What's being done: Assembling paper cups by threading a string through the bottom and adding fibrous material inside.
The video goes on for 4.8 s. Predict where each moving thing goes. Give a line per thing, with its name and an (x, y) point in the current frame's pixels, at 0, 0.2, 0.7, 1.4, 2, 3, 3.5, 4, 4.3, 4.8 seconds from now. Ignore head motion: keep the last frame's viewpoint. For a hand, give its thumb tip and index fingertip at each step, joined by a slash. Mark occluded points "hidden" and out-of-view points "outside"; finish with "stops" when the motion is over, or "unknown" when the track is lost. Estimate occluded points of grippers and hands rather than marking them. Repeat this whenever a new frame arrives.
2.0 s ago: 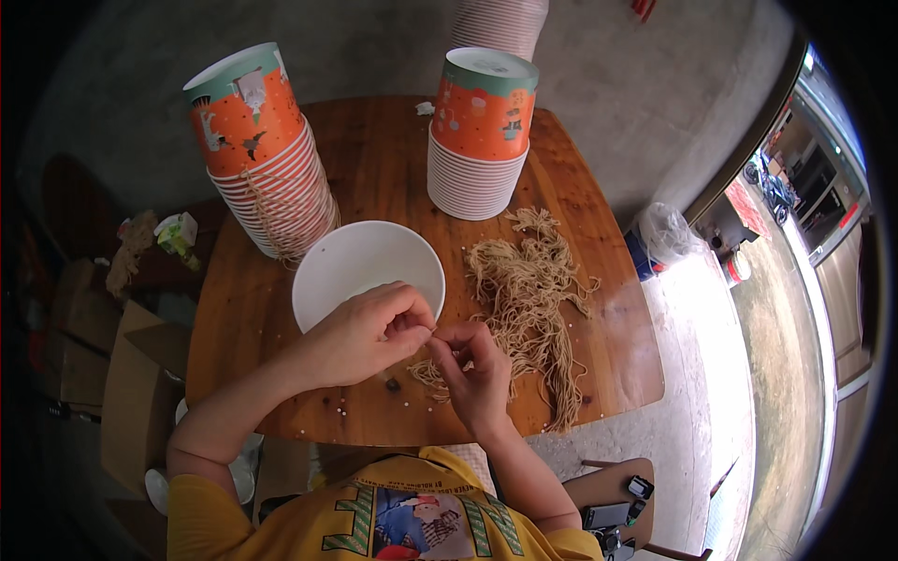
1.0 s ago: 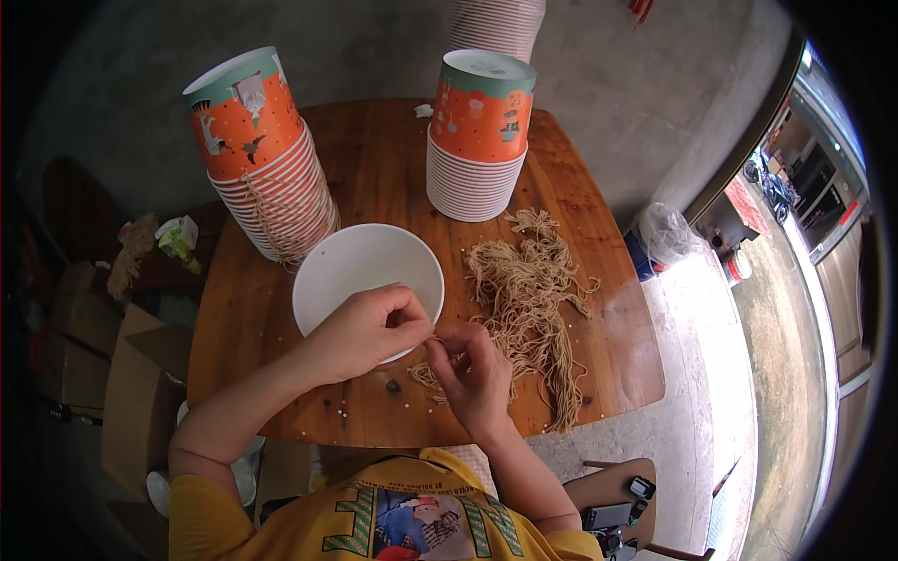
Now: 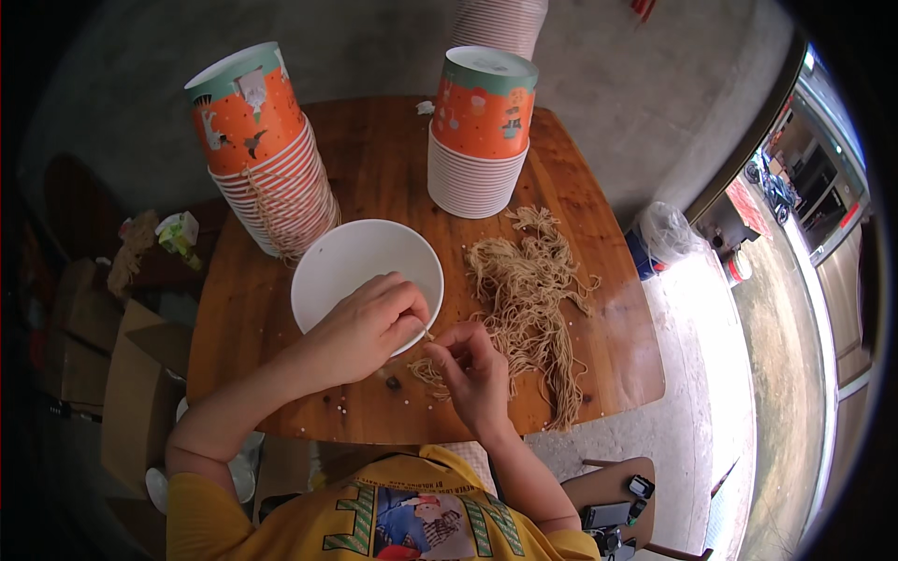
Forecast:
orange paper cup with white inside: (366, 285) (367, 285) (360, 284) (337, 274) (336, 278) (353, 276) (338, 271) (321, 299) (303, 305) (303, 305)
piece of tan twine: (428, 335) (426, 335) (417, 337) (364, 361) (358, 364) (339, 372) (355, 365) (286, 261) (301, 283) (306, 312)
left hand: (417, 326)/(414, 317) (413, 318)/(410, 313) (406, 308)/(404, 307) (317, 340)/(300, 324) (353, 357)/(364, 363) (332, 327)/(343, 332) (394, 349)/(381, 302) (284, 291)/(270, 298) (307, 317)/(322, 294) (386, 366)/(402, 315)
right hand: (428, 348)/(445, 343) (425, 351)/(437, 349) (415, 360)/(420, 359) (377, 404)/(377, 399) (366, 410)/(371, 408) (353, 424)/(358, 415) (410, 464)/(387, 457) (524, 310)/(499, 313) (415, 326)/(412, 334) (391, 346)/(396, 349)

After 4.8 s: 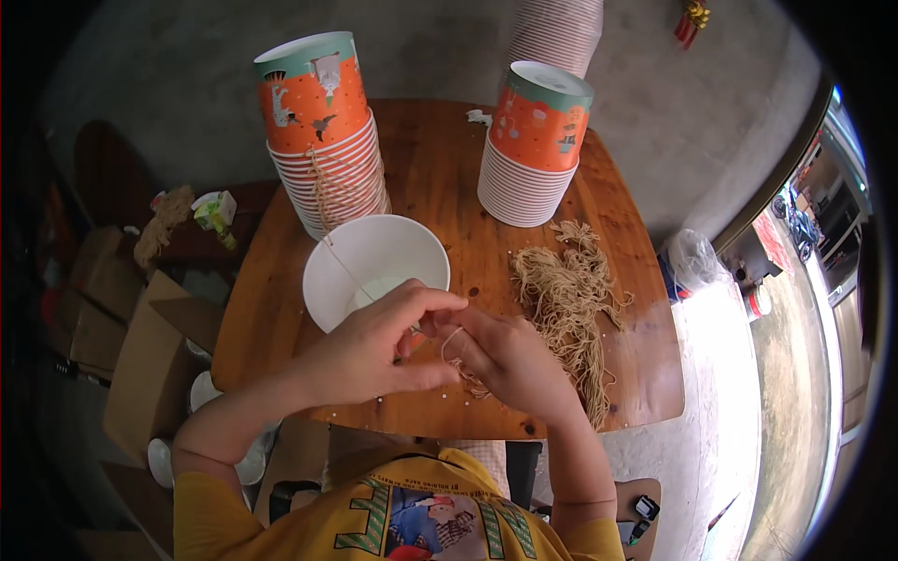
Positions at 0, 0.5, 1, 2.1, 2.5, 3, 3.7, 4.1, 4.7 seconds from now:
orange paper cup with white inside: (376, 280) (383, 284) (395, 285) (393, 282) (389, 282) (389, 283) stops
piece of tan twine: (368, 293) (433, 303) (442, 293) (424, 298) (419, 295) (434, 294) (432, 279) (442, 290) (448, 285)
left hand: (443, 354)/(465, 305) (426, 300)/(427, 291) (424, 304)/(421, 294) (414, 334)/(419, 310) (413, 318)/(416, 315) (427, 298)/(428, 295) (441, 294)/(437, 257) (446, 309)/(450, 265) (447, 302)/(444, 300)
right hand: (449, 334)/(450, 339) (470, 306)/(448, 313) (480, 296)/(479, 296) (446, 339)/(452, 336) (434, 332)/(442, 327) (450, 324)/(454, 310) (456, 297)/(449, 277) (460, 301)/(460, 292) (462, 284)/(457, 277)

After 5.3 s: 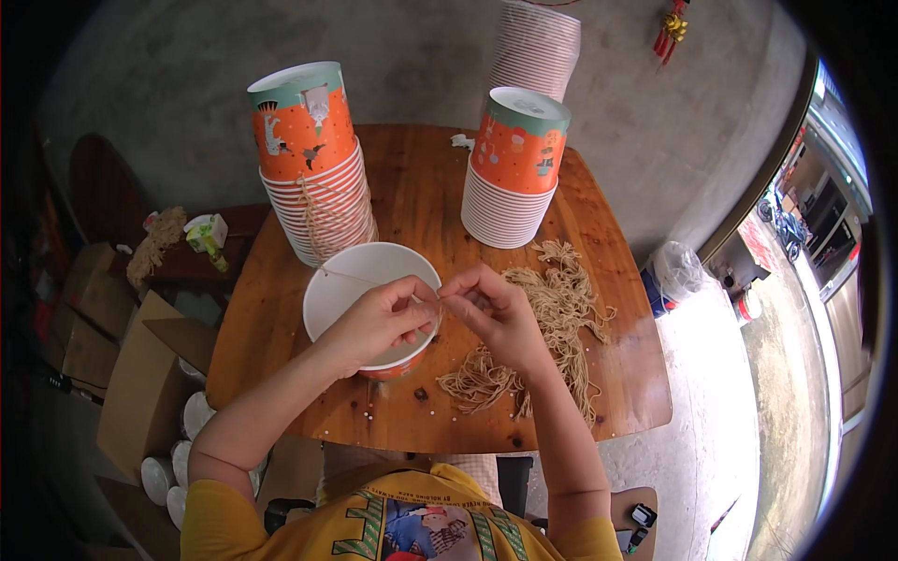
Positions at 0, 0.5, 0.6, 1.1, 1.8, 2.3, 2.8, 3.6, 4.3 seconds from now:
piece of tan twine: (432, 302) (435, 306) (436, 306) (441, 307) (447, 311) (445, 310) (440, 314) (430, 314) (436, 325)
left hand: (432, 311)/(434, 315) (434, 317)/(435, 325) (436, 316)/(436, 326) (442, 309)/(443, 320) (451, 324)/(441, 316) (442, 314)/(447, 321) (436, 326)/(441, 307) (431, 327)/(450, 288) (428, 323)/(427, 314)
right hand: (449, 301)/(447, 294) (438, 294)/(437, 285) (440, 293)/(440, 283) (455, 323)/(459, 314) (461, 312)/(463, 311) (439, 339)/(445, 326) (454, 331)/(457, 318) (444, 324)/(458, 318) (442, 331)/(453, 329)

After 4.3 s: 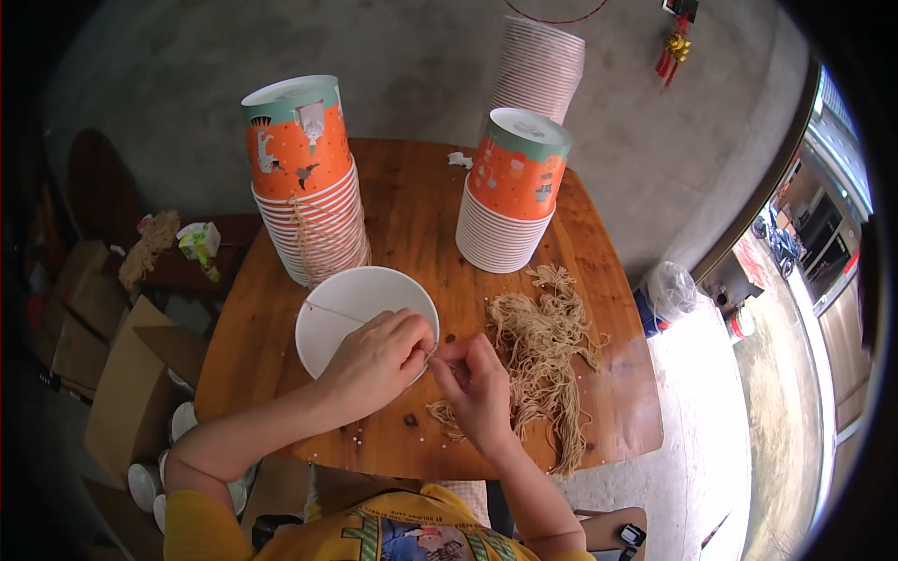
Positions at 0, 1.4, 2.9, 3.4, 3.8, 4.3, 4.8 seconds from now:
left hand: (420, 353)/(419, 345) (416, 354)/(414, 347) (426, 344)/(423, 317) (433, 342)/(422, 319) stops
right hand: (435, 361)/(445, 360) (429, 359)/(436, 355) (446, 354)/(453, 345) (455, 353)/(456, 346) (449, 351)/(450, 346) (444, 344)/(439, 344) (450, 339)/(442, 343)

